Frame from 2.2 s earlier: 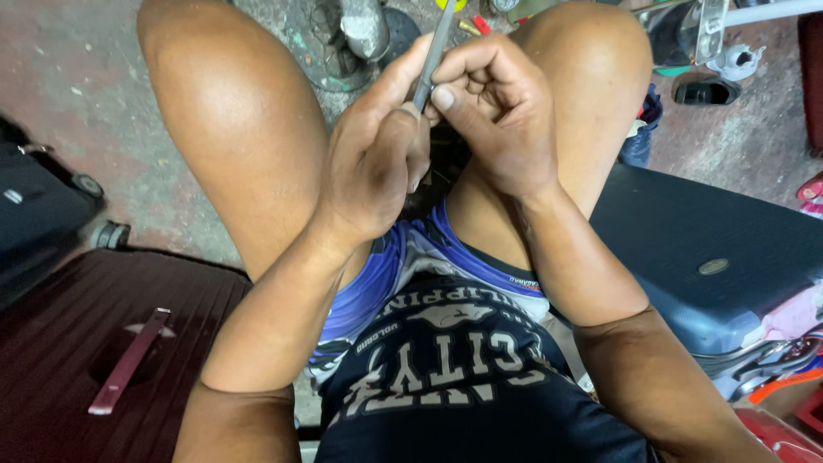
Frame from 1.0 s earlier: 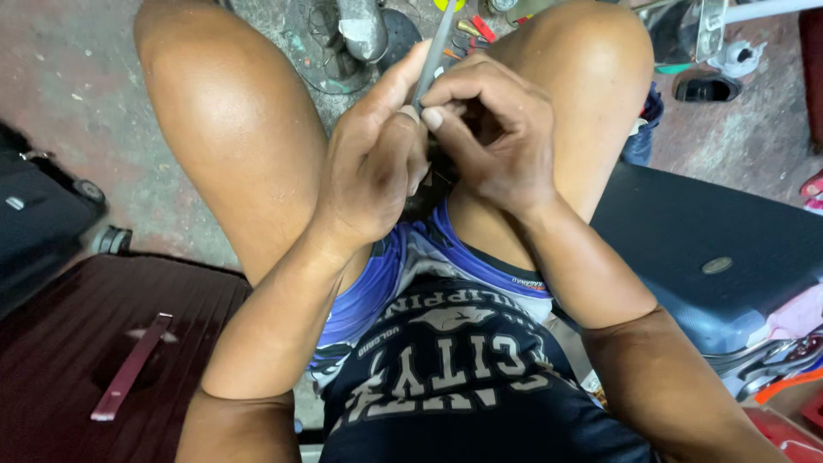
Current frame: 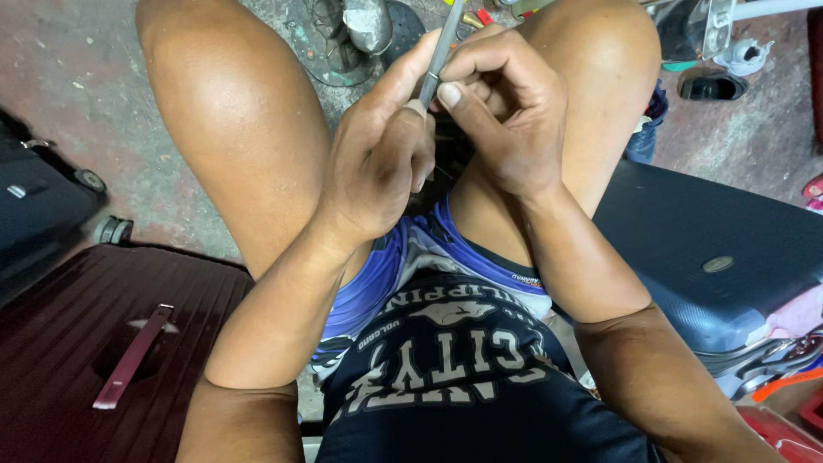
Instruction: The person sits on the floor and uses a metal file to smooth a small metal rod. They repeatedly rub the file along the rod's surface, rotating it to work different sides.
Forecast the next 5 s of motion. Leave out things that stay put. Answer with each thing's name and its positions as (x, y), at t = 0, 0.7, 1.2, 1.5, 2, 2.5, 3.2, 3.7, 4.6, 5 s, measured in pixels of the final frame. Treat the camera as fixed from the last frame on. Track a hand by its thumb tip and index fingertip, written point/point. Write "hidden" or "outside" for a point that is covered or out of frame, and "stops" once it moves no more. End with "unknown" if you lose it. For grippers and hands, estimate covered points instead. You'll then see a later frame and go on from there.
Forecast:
small metal rod with black tip: (433, 78) (455, 56) (437, 100) (431, 90) (436, 88) (433, 97) (437, 83) stops

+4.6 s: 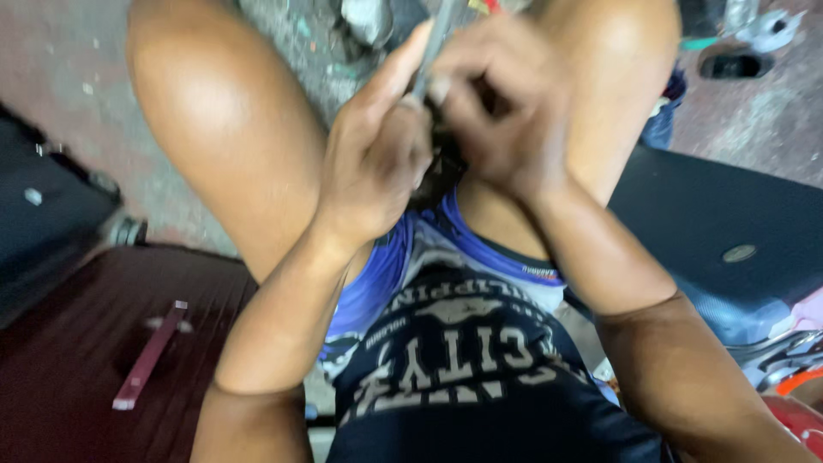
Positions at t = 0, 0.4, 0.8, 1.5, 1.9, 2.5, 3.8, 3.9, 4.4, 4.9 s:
metal file: (432, 54) (437, 50) (438, 50) (434, 57) (324, 18) hidden hidden hidden hidden hidden
small metal rod with black tip: (432, 68) (433, 67) (427, 96) (450, 73) (464, 60) hidden hidden hidden (477, 111) (419, 98)
black high-heeled shoe: hidden hidden hidden hidden hidden (236, 132) hidden hidden outside outside
left hand: (410, 115)/(424, 33) (409, 113)/(432, 35) (408, 110)/(431, 33) (408, 111)/(429, 29) (310, 80)/outside (196, 57)/(208, 51) (21, 166)/outside outside outside outside
right hand: (447, 70)/(447, 62) (445, 83)/(452, 64) (440, 86)/(447, 76) (446, 77)/(445, 71) (470, 78)/(511, 38) outside unknown

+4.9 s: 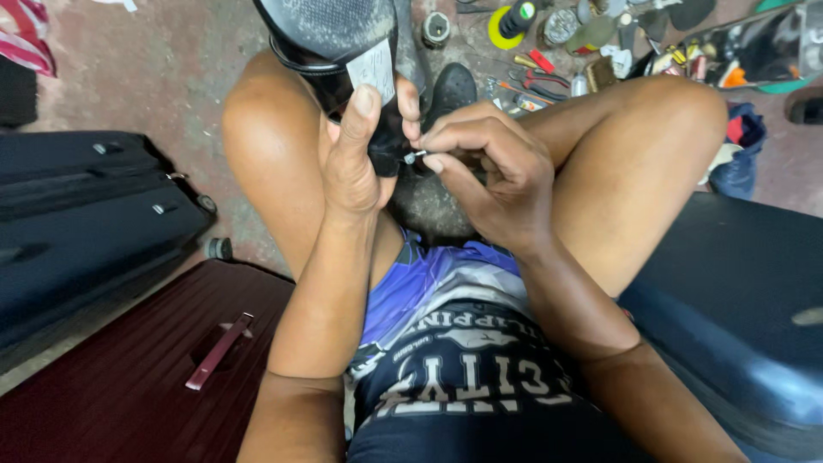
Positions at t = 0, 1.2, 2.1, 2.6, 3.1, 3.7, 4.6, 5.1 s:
small metal rod with black tip: (415, 156) (427, 136) (420, 143) hidden hidden (407, 141) (428, 166) (429, 216)
black high-heeled shoe: (347, 58) (344, 44) (420, 21) outside (472, 26) (437, 55) (376, 135) (264, 246)
left hand: (363, 94)/(398, 93) (407, 91)/(396, 73) (421, 104)/(390, 54) (429, 108)/(410, 64) (431, 107)/(405, 56) (407, 94)/(383, 57) (411, 143)/(390, 111) (374, 193)/(407, 155)
right hand: (429, 158)/(434, 146) (438, 139)/(443, 127) (432, 144)/(430, 166) (429, 152)/(429, 174) (426, 154)/(425, 177) (415, 143)/(415, 165) (432, 170)/(438, 187) (431, 222)/(434, 212)

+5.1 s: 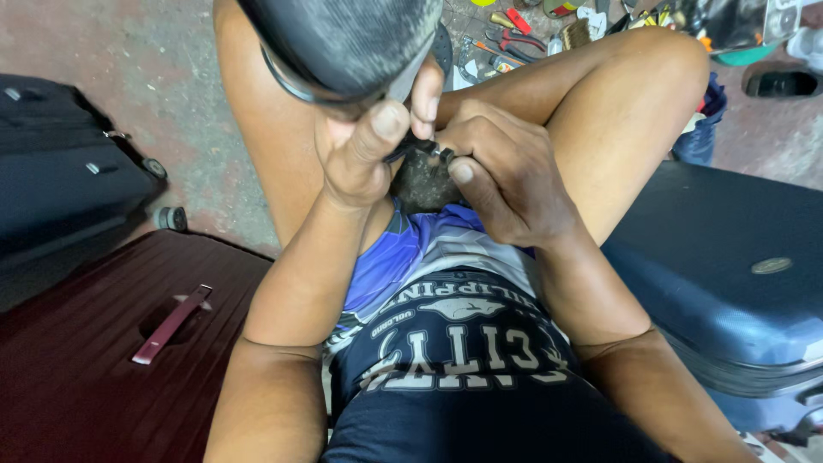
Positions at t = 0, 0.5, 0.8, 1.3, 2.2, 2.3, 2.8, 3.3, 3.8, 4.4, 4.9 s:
metal file: hidden hidden hidden hidden (245, 101) (245, 101) (245, 101) (270, 114) (242, 107) outside (491, 52)
small metal rod with black tip: (444, 154) (427, 124) (420, 119) (452, 103) (432, 87) (430, 87) (427, 84) (448, 76) (446, 92) (472, 101) (478, 119)
black high-heeled shoe: (347, 51) (314, 78) (335, 72) (243, 141) (213, 164) (220, 159) (236, 163) stops
left hand: (390, 116)/(423, 80) (396, 67)/(399, 42) (424, 56)/(407, 8) (285, 18)/(243, 0) (253, 175)/(204, 184) (261, 172)/(209, 181) (286, 135)/(266, 123) (278, 139)/(265, 130) (269, 123)/(268, 121) (429, 90)/(426, 70) (471, 121)/(475, 114)
right hand: (448, 159)/(447, 152) (437, 127)/(441, 147) (433, 116)/(442, 148) (469, 89)/(478, 139) (440, 82)/(434, 116) (441, 80)/(433, 114) (440, 73)/(428, 114) (461, 69)/(447, 106) (457, 88)/(441, 105) (497, 96)/(473, 138) (499, 120)/(473, 155)

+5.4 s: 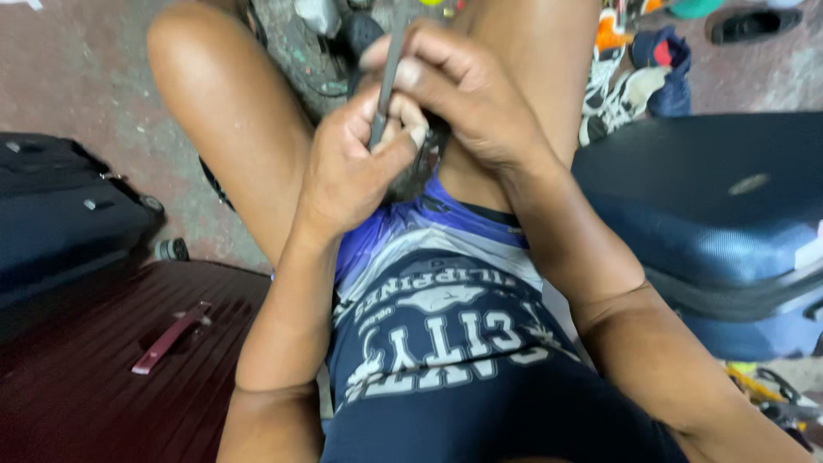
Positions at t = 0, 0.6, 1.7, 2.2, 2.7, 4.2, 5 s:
metal file: (390, 71) hidden (415, 9) outside (447, 5) (367, 16) (374, 13)
small metal rod with black tip: (404, 96) (390, 95) (383, 50) (403, 65) (391, 64) (328, 20) hidden
left hand: (417, 130)/(411, 132) (386, 99)/(387, 94) (381, 59)/(373, 40) (416, 59)/(414, 45) (391, 70)/(382, 54) (322, 20)/(317, 21) (325, 26)/(317, 38)
right hand: (409, 67)/(385, 62) outside/(456, 11) (398, 60)/(396, 59) (410, 66)/(403, 63) (407, 63)/(400, 63) (364, 60)/(356, 19) (379, 64)/(360, 24)

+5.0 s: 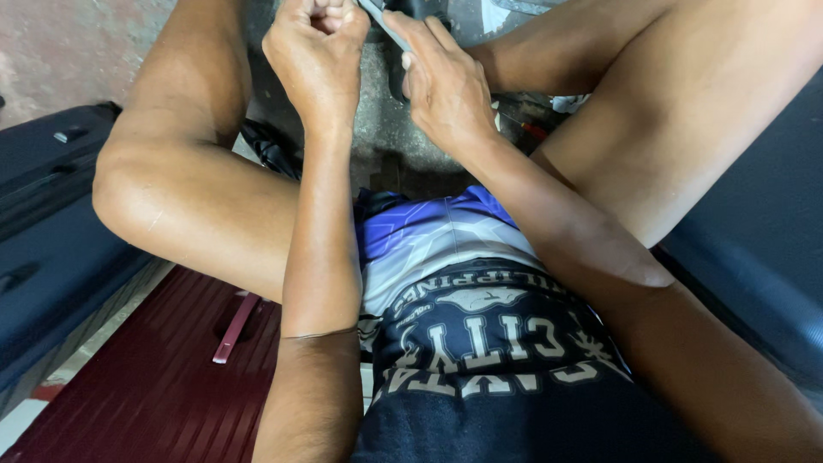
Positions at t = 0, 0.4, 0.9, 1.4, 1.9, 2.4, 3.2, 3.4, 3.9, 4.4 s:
metal file: (387, 27) (380, 11) (379, 7) (378, 4) (375, 13) outside (383, 18) outside stops
left hand: (350, 5)/(340, 19) (355, 7)/(342, 18) (354, 2)/(339, 13) outside (359, 8)/(352, 2) (355, 1)/(344, 4) (368, 2)/(348, 26) outside/(344, 11) (362, 4)/(347, 4) (359, 2)/outside
right hand: (410, 54)/(387, 6) (407, 37)/outside (405, 35)/outside (407, 34)/outside (397, 31)/outside (402, 10)/outside (411, 32)/(398, 14) (407, 16)/outside (401, 27)/outside (411, 38)/(385, 1)

